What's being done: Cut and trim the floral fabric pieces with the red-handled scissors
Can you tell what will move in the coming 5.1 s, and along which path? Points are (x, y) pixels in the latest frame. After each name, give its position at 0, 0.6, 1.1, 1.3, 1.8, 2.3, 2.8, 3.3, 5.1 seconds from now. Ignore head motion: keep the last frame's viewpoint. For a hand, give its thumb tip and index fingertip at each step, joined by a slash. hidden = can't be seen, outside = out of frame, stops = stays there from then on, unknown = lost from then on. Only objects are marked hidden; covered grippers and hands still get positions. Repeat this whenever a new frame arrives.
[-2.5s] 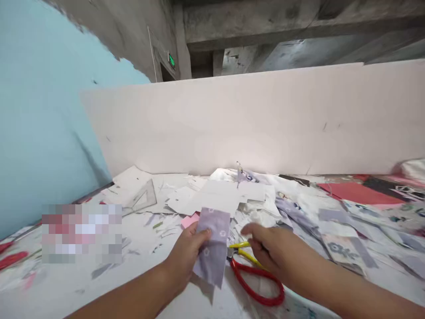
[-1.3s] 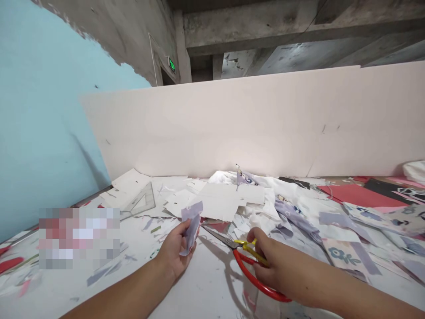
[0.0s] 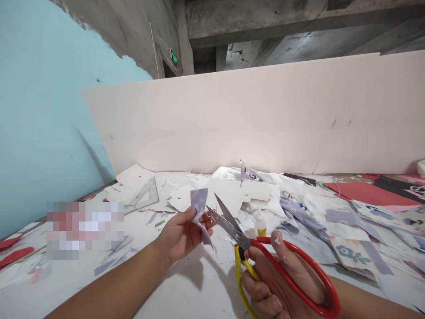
purple floral fabric piece: (201, 214) (208, 220) (210, 223) (213, 222) (222, 228) (224, 206) (229, 209) (228, 212) (222, 209)
red and yellow handled scissors: (252, 247) (260, 232) (255, 239) (253, 239) (254, 242) (252, 232) (255, 235) (254, 240) hidden
left hand: (199, 210)/(201, 212) (204, 210)/(207, 207) (203, 209)/(206, 207) (202, 208)/(204, 206) (222, 217)/(216, 205) (225, 198)/(216, 192) (229, 202)/(219, 195) (228, 204)/(218, 196) (224, 202)/(215, 194)
right hand: (268, 226)/(269, 289) (275, 229)/(266, 268) (257, 241)/(251, 251) (256, 240)/(252, 252) (259, 240)/(251, 248) (257, 233)/(251, 241) (254, 233)/(249, 239) (251, 236)/(250, 242) unknown

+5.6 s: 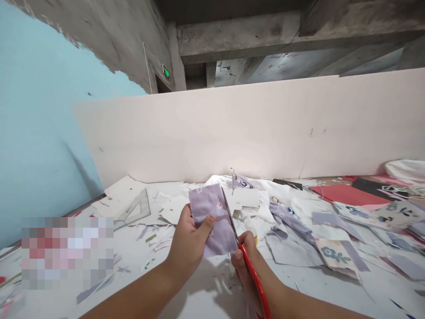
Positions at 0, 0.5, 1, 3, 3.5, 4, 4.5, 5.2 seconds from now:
purple floral fabric piece: (212, 220) (210, 218) (214, 221) (213, 223) (218, 232) (219, 233) (208, 216) (204, 189)
left hand: (213, 213)/(206, 207) (211, 212)/(205, 205) (213, 214)/(207, 207) (211, 214)/(206, 209) (218, 222)/(212, 217) (220, 223)/(213, 217) (207, 211)/(200, 203) (203, 185)/(197, 182)
right hand: (233, 246)/(237, 253) (231, 243)/(236, 250) (239, 246)/(235, 250) (236, 250)/(233, 250) (238, 242)/(232, 244) (236, 240)/(237, 247) (240, 248)/(238, 250) (234, 251)/(238, 258)

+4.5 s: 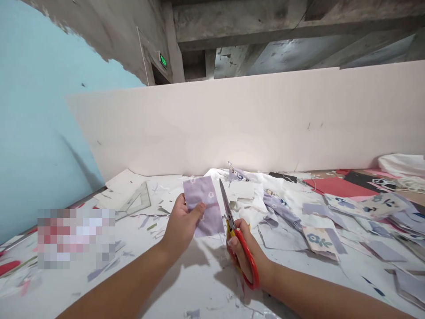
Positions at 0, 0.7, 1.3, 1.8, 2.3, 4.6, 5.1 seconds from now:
purple floral fabric piece: (204, 206) (201, 182) (203, 174) (198, 176) (197, 175) (201, 179) (202, 182)
red and yellow handled scissors: (233, 230) (233, 227) (229, 222) (221, 225) (220, 223) (221, 222) (221, 219)
left hand: (203, 202)/(197, 195) (200, 178)/(194, 175) (202, 169)/(196, 168) (199, 170)/(193, 169) (199, 170)/(192, 168) (199, 174)/(193, 172) (202, 176)/(197, 175)
right hand: (232, 233)/(231, 236) (227, 237)/(231, 243) (220, 229)/(220, 232) (215, 228)/(211, 231) (218, 226)/(214, 236) (215, 223)/(215, 237) (220, 220)/(216, 235)

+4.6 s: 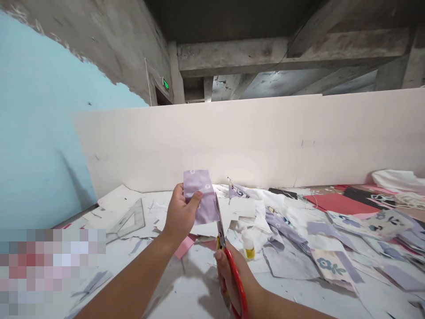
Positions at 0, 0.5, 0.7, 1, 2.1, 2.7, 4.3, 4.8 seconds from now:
purple floral fabric piece: (201, 197) (203, 200) (203, 200) (203, 200) (205, 203) stops
red and yellow handled scissors: (223, 245) (224, 242) (224, 243) (223, 240) (225, 241) hidden (228, 236) (226, 238)
left hand: (200, 191)/(193, 190) (203, 193)/(198, 192) (204, 194)/(198, 192) (204, 194)/(198, 192) (206, 196)/(200, 194) (206, 197)/(200, 196) (138, 197)/(126, 200) (173, 192)/(179, 198)

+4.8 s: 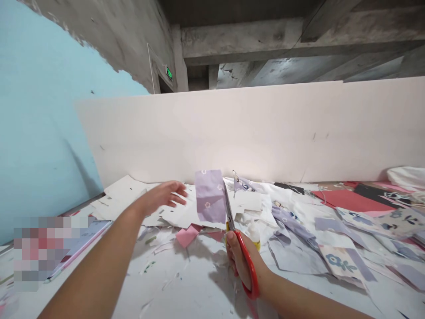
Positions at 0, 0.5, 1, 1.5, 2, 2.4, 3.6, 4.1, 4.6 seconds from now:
purple floral fabric piece: (210, 196) (212, 195) (211, 200) (213, 202) (214, 202) (215, 204) (219, 209) (218, 210) (221, 213)
red and yellow handled scissors: (232, 230) (232, 229) (232, 231) (233, 231) (234, 231) (235, 230) hidden hidden (240, 226)
left hand: (178, 183)/(184, 189) (214, 189)/(212, 191) (214, 192)/(209, 193) (218, 195)/(212, 194) (217, 195)/(212, 193) (220, 198)/(214, 194) (222, 203)/(218, 198) (223, 205)/(218, 201) (225, 208)/(220, 206)

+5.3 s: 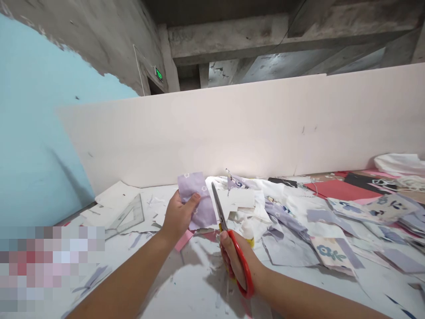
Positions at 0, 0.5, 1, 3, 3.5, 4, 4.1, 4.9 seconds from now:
purple floral fabric piece: (197, 200) (195, 197) (196, 198) (219, 222) (217, 208) (225, 195) (222, 201) (217, 213)
red and yellow handled scissors: (226, 230) (221, 239) (221, 239) hidden (262, 192) (274, 191) (270, 196) (253, 201)
left hand: (199, 193)/(196, 192) (199, 190)/(194, 189) (200, 190)/(195, 190) (210, 235)/(216, 209) (196, 198)/(192, 202) (211, 244)/(225, 206) (223, 229)/(227, 208) (218, 204)/(219, 203)
right hand: (221, 229)/(224, 249) (218, 246)/(214, 256) (218, 241)/(217, 258) unknown

